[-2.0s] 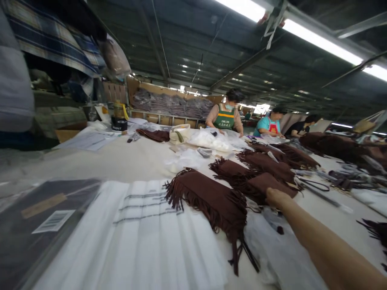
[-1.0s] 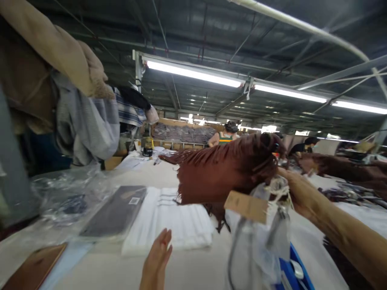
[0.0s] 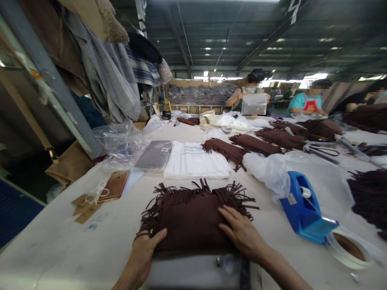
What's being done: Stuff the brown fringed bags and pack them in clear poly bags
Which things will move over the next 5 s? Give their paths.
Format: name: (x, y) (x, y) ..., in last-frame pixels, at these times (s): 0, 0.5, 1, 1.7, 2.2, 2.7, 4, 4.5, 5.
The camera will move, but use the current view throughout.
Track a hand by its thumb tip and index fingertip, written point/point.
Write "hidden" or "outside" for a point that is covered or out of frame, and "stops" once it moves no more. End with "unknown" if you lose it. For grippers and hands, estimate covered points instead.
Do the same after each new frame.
brown fringed bag with wrist strap: (195, 222) (202, 215) (204, 216) (208, 209) (233, 166) (225, 207) (207, 201) (206, 221) (217, 173)
left hand: (166, 226)/(164, 221) (202, 215)/(201, 201) (180, 223)/(183, 206) (166, 220)/(173, 205) (213, 243)/(207, 217) (196, 220)/(201, 201) (160, 213)/(169, 202) (192, 231)/(205, 217) (168, 167)/(173, 170)
right hand: (231, 223)/(225, 212) (209, 216)/(204, 206) (224, 230)/(218, 210) (192, 213)/(187, 196) (239, 171)/(239, 168) (244, 210)/(247, 207) (238, 220)/(234, 230) (237, 232)/(239, 236) (254, 164)/(254, 165)

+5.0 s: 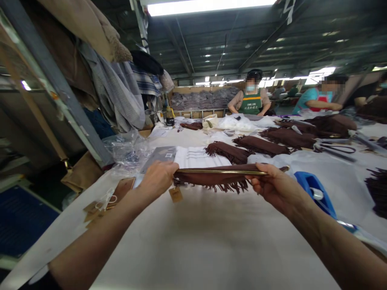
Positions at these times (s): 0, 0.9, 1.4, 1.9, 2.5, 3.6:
brown fringed bag with wrist strap: (216, 177) (207, 222) (206, 222) (204, 226) (201, 230) (209, 226)
left hand: (170, 174)/(174, 176) (172, 249)/(179, 233) (215, 242)/(222, 224) (218, 248)/(223, 233) (232, 251)/(233, 239) (138, 252)/(154, 230)
right hand: (253, 166)/(253, 167) (241, 237)/(243, 246) (243, 225)/(232, 223) (233, 206)/(232, 201) (225, 218)/(218, 211) (231, 223)/(222, 214)

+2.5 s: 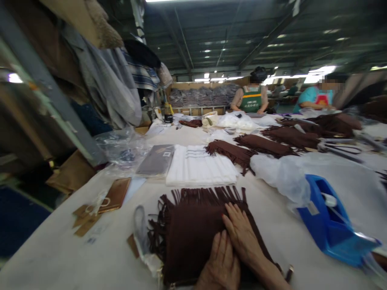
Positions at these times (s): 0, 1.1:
brown fringed bag with wrist strap: (203, 238) (211, 235)
left hand: (237, 265)/(239, 249) (132, 265)/(150, 240)
right hand: (228, 224)/(220, 216) (235, 231)/(225, 220)

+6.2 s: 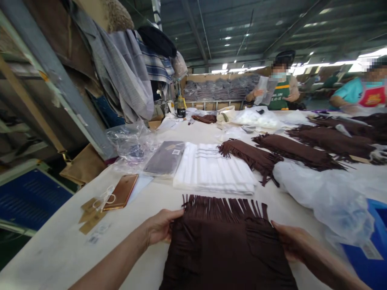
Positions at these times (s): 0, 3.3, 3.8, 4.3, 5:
right hand: (269, 223)/(265, 235) (321, 222)/(315, 219) (323, 196)/(326, 196) outside outside

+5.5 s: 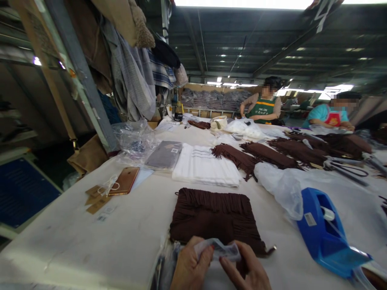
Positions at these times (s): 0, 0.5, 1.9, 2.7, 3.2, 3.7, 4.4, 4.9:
brown fringed bag with wrist strap: (213, 219) (213, 219) (213, 219) (217, 222) (218, 220) (213, 219) (198, 215) (206, 224)
small translucent plastic sheet: (216, 250) (218, 243) (218, 213) (207, 210) (206, 210) (216, 211) (217, 207) (215, 210)
left hand: (211, 246)/(213, 252) (212, 241)/(205, 265) (215, 218)/(215, 205) (159, 238)/(159, 242) unknown
right hand: (220, 262)/(224, 247) (226, 245)/(229, 230) (235, 210)/(238, 207) (217, 217)/(214, 204) (216, 216)/(215, 203) (233, 213)/(233, 197) (223, 225)/(221, 204) unknown

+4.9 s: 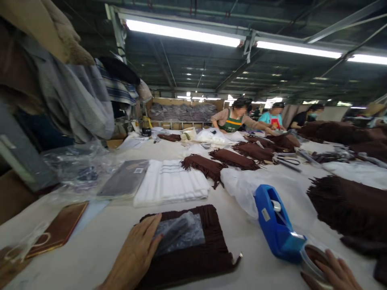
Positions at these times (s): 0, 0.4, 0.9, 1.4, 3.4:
brown fringed bag with wrist strap: (181, 248) (187, 248) (195, 230) stops
white poly bag with printed lines: (171, 181) (171, 181) (169, 179) (171, 180) (190, 178)
left hand: (159, 236)/(162, 215) (140, 217)/(145, 210) (156, 203)/(160, 194) (162, 201)/(163, 190) unknown

